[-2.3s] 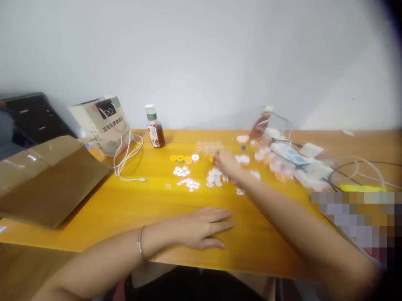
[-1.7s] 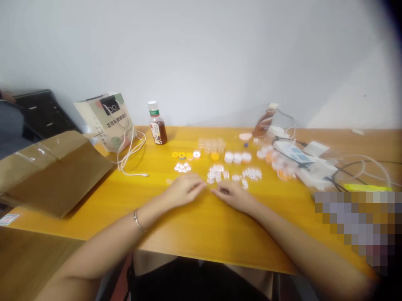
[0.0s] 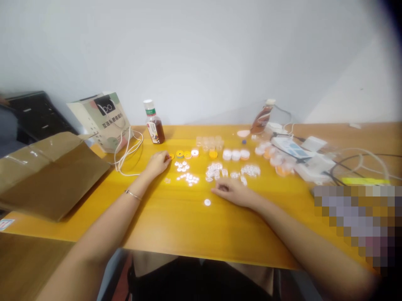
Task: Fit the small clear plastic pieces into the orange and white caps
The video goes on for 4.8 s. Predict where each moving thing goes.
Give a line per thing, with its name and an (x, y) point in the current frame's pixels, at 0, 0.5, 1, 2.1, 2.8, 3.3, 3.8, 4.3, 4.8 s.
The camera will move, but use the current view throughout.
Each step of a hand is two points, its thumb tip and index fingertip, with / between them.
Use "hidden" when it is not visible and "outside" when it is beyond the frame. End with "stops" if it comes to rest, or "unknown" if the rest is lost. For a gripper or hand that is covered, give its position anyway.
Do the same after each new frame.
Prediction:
orange plastic disc cap: (171, 156) (208, 195) (209, 200) stops
small clear plastic ring: hidden hidden hidden (168, 176) (206, 188) (207, 189) (208, 189) (208, 190) (211, 188)
left hand: (171, 159)/(170, 159) (207, 203)/(215, 191) (200, 187)/(203, 183) (167, 179)/(167, 182) (206, 189)/(206, 191) (205, 190)/(205, 192) (205, 191)/(206, 193) (205, 192)/(206, 193) (209, 193)/(210, 191)
right hand: (213, 189)/(225, 194) (215, 189)/(220, 195) (213, 189)/(223, 194) (214, 189)/(222, 195) (209, 191)/(209, 194) (209, 191)/(209, 192) (209, 190)/(210, 193) stops

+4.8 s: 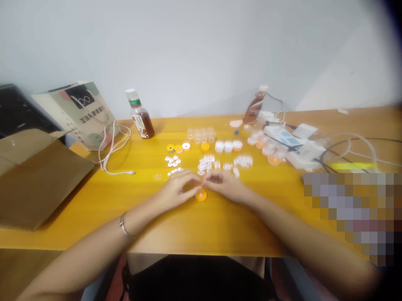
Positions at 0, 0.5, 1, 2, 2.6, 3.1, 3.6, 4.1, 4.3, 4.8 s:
left hand: (200, 187)/(201, 185) (198, 183)/(200, 180) (201, 191)/(200, 190) (200, 193)/(201, 193) (197, 189)/(199, 189) (198, 189)/(199, 189) (195, 192)/(199, 190) stops
right hand: (202, 183)/(204, 186) (201, 179)/(202, 184) (205, 191)/(203, 184) (203, 199)/(202, 191) (200, 194)/(198, 186) stops

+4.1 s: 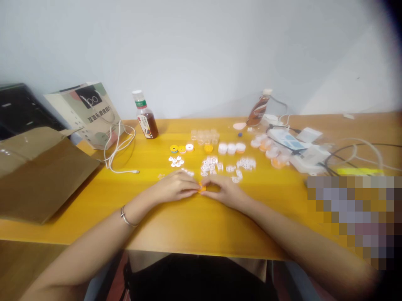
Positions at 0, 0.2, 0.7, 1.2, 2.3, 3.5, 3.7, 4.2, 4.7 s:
tiny white gear: hidden hidden hidden hidden hidden hidden (186, 180) (187, 180) (199, 188)
left hand: (196, 192)/(202, 191) (196, 192)/(202, 190) (196, 192)/(202, 191) (196, 194)/(202, 191) (196, 195)/(202, 194) (189, 176)/(190, 176) (186, 182)/(187, 178) (187, 183)/(188, 183) (200, 188)/(200, 191)

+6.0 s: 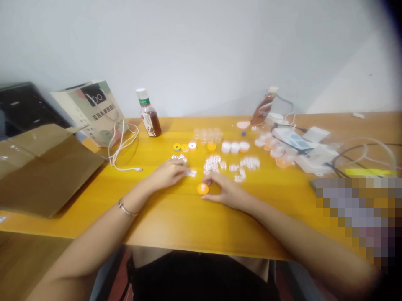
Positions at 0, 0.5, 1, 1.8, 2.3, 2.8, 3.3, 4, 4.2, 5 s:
tiny white gear: (187, 171) (189, 172) (201, 188) (202, 190) stops
left hand: (187, 174)/(193, 173) (188, 171)/(191, 173) (202, 188)/(202, 190) (200, 190)/(199, 191) (203, 190)/(197, 186) (201, 190)/(198, 184) (201, 192)/(199, 185) (205, 190)/(201, 190) (204, 190)/(201, 189) (202, 188)/(204, 189)

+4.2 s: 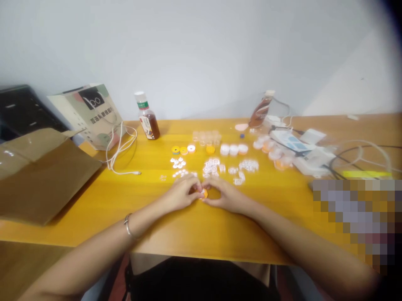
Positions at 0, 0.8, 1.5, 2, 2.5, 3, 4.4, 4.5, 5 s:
orange plastic disc cap: (204, 194) (205, 193) (204, 182) (205, 183) (206, 184) (213, 176) (210, 181) (210, 183) (210, 185)
white round cap: (225, 148) (225, 148) (225, 148) (226, 147) (221, 144) (202, 172) (206, 182) (206, 184) (207, 186)
tiny white gear: hidden hidden (204, 179) (205, 181) (206, 181) (213, 173) hidden hidden hidden
tiny white gear: (202, 195) (202, 195) (203, 185) (205, 187) (206, 187) (213, 179) hidden hidden hidden
left hand: (204, 194)/(200, 192) (201, 191)/(203, 192) (196, 176)/(200, 176) (225, 149)/(224, 143) (219, 144)/(222, 135) (198, 176)/(202, 166) (200, 187)/(207, 177) (200, 187)/(207, 178) (200, 190)/(209, 181)
right hand: (205, 198)/(201, 192) (204, 198)/(201, 191) (206, 189)/(203, 178) (206, 192)/(204, 178) (208, 192)/(204, 180) (214, 184)/(207, 169) (209, 189)/(207, 171) (208, 191)/(207, 177) (205, 192)/(208, 179)

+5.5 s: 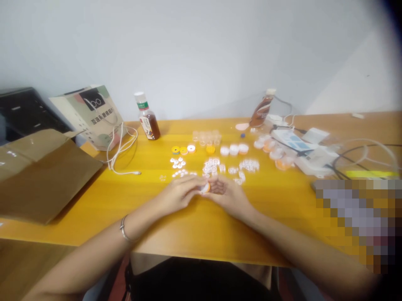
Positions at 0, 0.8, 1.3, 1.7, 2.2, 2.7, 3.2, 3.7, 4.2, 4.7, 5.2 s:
white round cap: (205, 188) (205, 189) (204, 200) stops
small translucent white plastic piece: hidden hidden (237, 182) (237, 182) (230, 176) (223, 176) (214, 177) (206, 185) (196, 176) (195, 175) (187, 165)
small translucent white plastic piece: hidden hidden hidden hidden hidden hidden hidden hidden (223, 176) (226, 177) (211, 181)
left hand: (199, 191)/(209, 184) (204, 193)/(209, 189) (205, 199)/(207, 199) (204, 196)/(204, 197) (205, 193)/(207, 194) (204, 190)/(206, 191) (205, 190)/(210, 176) (207, 190)/(210, 184) (198, 178)/(195, 175) (196, 177)/(197, 167) (189, 168)/(190, 162)
right hand: (202, 195)/(204, 186) (206, 186)/(206, 180) (205, 197)/(206, 190) (240, 181)/(242, 175) (231, 178)/(236, 181) (224, 178)/(226, 179) (216, 180)/(218, 179) (210, 183)/(211, 187) (224, 180)/(225, 174) (225, 179)/(229, 181) (214, 178)/(215, 177)

